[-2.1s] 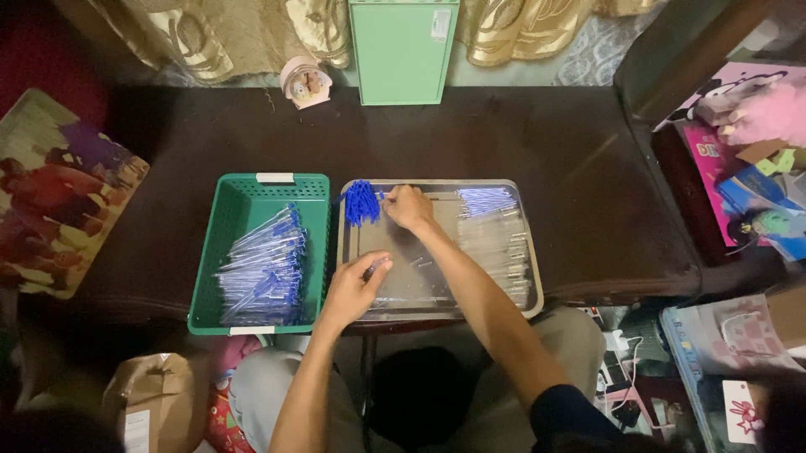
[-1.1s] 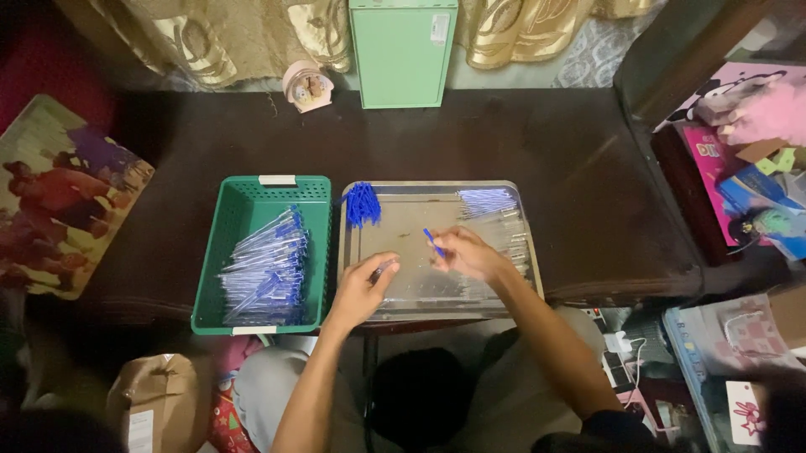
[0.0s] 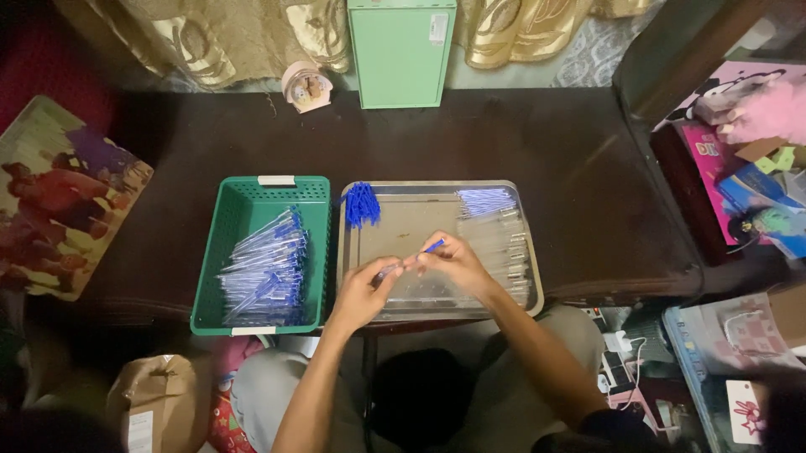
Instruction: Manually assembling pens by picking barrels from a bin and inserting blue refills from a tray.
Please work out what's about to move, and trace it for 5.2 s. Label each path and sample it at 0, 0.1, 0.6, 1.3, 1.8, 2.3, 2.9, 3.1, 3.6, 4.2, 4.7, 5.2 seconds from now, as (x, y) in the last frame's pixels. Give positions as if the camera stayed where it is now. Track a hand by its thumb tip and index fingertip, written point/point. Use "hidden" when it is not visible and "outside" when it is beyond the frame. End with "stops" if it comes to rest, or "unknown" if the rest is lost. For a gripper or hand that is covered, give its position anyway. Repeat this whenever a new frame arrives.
clear pen barrel: (380, 276) (381, 277) (383, 277) (386, 277) (386, 276) (389, 277) (372, 269) (313, 247) hidden hidden hidden hidden
blue pen cap: (433, 248) (432, 249) (428, 255) (422, 260) (420, 260) (409, 268) (410, 266) (349, 243) hidden hidden hidden hidden
left hand: (397, 274)/(400, 267) (400, 274)/(401, 267) (402, 276)/(399, 270) (404, 276)/(398, 270) (405, 277)/(396, 269) (402, 278)/(398, 272) (397, 270)/(402, 269) (330, 255)/(344, 244) (269, 251)/(277, 246) (272, 266)/(280, 258) (264, 284)/(276, 256) (268, 281)/(274, 245)
right hand: (419, 256)/(420, 250) (418, 260)/(421, 253) (413, 266)/(415, 260) (408, 270)/(411, 267) (409, 266)/(409, 259) (405, 269)/(397, 258) (411, 271)/(399, 247) (419, 264)/(405, 241) (432, 254)/(417, 240) (432, 251)/(419, 243) (458, 230)/(446, 224) (488, 212)/(473, 208)

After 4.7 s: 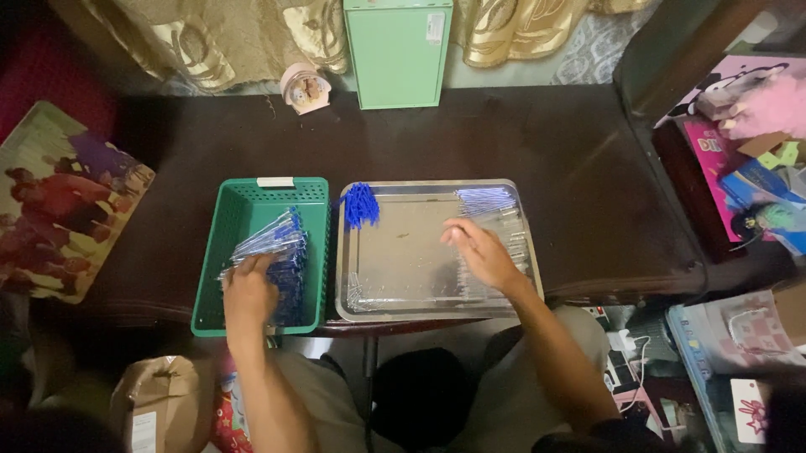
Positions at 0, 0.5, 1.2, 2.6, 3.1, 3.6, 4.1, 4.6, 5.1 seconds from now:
clear pen barrel: hidden hidden hidden hidden hidden hidden (397, 273) (370, 260) (361, 264)
left hand: (264, 287)/(276, 259) (268, 284)/(273, 248) (511, 301)/(512, 289) (504, 280)/(504, 283) (505, 285)/(502, 283) (503, 288)/(497, 285) (406, 281)/(412, 272) (377, 265)/(385, 250) (376, 262)/(381, 247)
right hand: (456, 231)/(444, 225) (486, 213)/(471, 209) (488, 208)/(475, 204) (481, 213)/(472, 207) (480, 212)/(471, 206) (488, 210)/(479, 204) (449, 249)/(441, 236) (431, 270)/(431, 265) (430, 265)/(435, 268)

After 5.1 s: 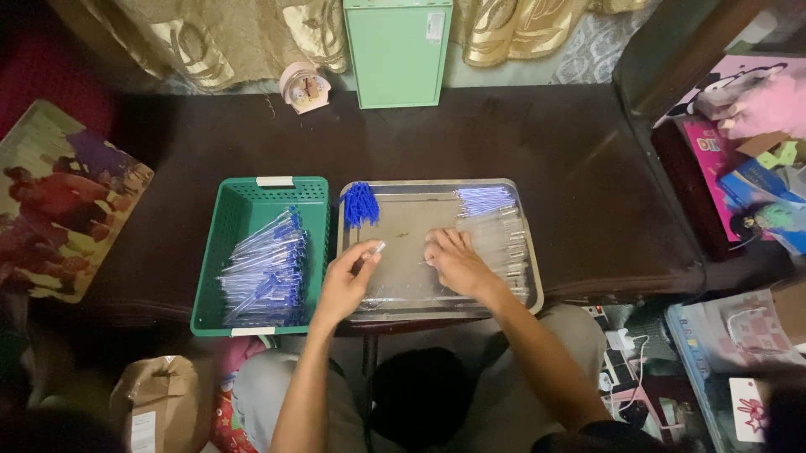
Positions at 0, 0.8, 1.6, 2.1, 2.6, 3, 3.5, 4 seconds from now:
clear pen barrel: (361, 262) (384, 273) (384, 273) (383, 273) (380, 275) (356, 265) stops
left hand: (376, 260)/(381, 245) (399, 269)/(411, 258) (398, 273)/(406, 261) (398, 274)/(405, 265) (398, 272)/(405, 261) (376, 261)/(380, 251) stops
right hand: (430, 263)/(435, 266) (423, 253)/(415, 248) (418, 261)/(410, 256) (417, 263)/(410, 245) (477, 194)/(474, 184) (490, 194)/(487, 188) (490, 197)/(489, 197) (492, 202)/(489, 195)

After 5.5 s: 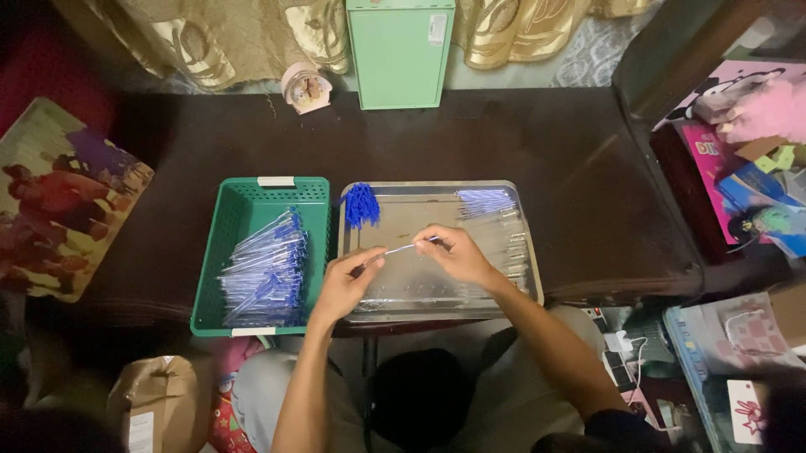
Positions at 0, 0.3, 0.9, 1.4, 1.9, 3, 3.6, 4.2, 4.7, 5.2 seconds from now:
blue ink refill: (411, 245) (407, 250) (380, 258) (379, 259) (377, 262) (379, 263) (379, 262) hidden hidden hidden
right hand: (420, 246)/(413, 244) (417, 250)/(411, 231) (414, 249)/(403, 231) (403, 220)/(400, 210) (378, 192)/(380, 200) (358, 192)/(373, 192) (372, 185)/(380, 187) (414, 231)/(410, 235) (416, 240)/(414, 246) (414, 244)/(413, 251)

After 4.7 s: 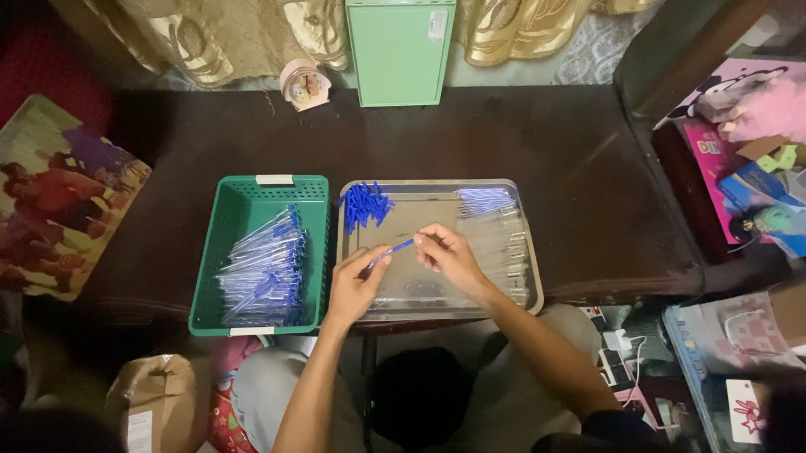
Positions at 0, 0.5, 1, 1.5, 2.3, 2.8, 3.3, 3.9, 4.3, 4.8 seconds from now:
blue pen cap: (403, 244) (401, 247) (395, 259) (397, 260) (395, 263) (395, 263) (394, 258) hidden hidden hidden
left hand: (389, 261)/(392, 252) (388, 263)/(393, 254) (393, 266)/(395, 257) (398, 269)/(390, 264) (399, 270)/(394, 265) (398, 270)/(393, 268) (382, 264)/(389, 260) (262, 274)/(277, 264) (253, 288)/(271, 270) (297, 276)/(310, 256)
right hand: (416, 238)/(414, 244) (414, 242)/(413, 249) (410, 254)/(403, 254) (411, 256)/(401, 253) (408, 261)/(397, 259) (408, 263)/(395, 255) (410, 260)/(398, 248) (439, 231)/(428, 227) (447, 226)/(437, 224) (488, 196)/(476, 200)

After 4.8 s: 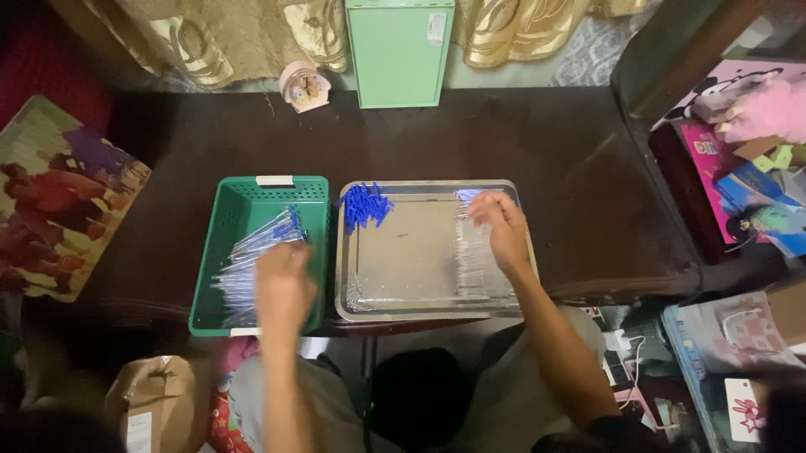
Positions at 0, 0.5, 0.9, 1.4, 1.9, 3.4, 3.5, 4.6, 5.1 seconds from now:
left hand: (298, 276)/(310, 255) (498, 285)/(500, 267) (509, 293)/(505, 277) (506, 288)/(506, 281) (505, 291)/(504, 283) (356, 249)/(358, 240) (356, 248)/(357, 240) (361, 252)/(363, 245) (366, 254)/(367, 246)
right hand: (489, 196)/(477, 200) (499, 195)/(489, 195) (494, 193)/(484, 196) (494, 194)/(484, 197) (494, 193)/(484, 198) (384, 309)/(382, 294) (384, 308)/(382, 296) (388, 307)/(389, 297) (393, 302)/(388, 292)

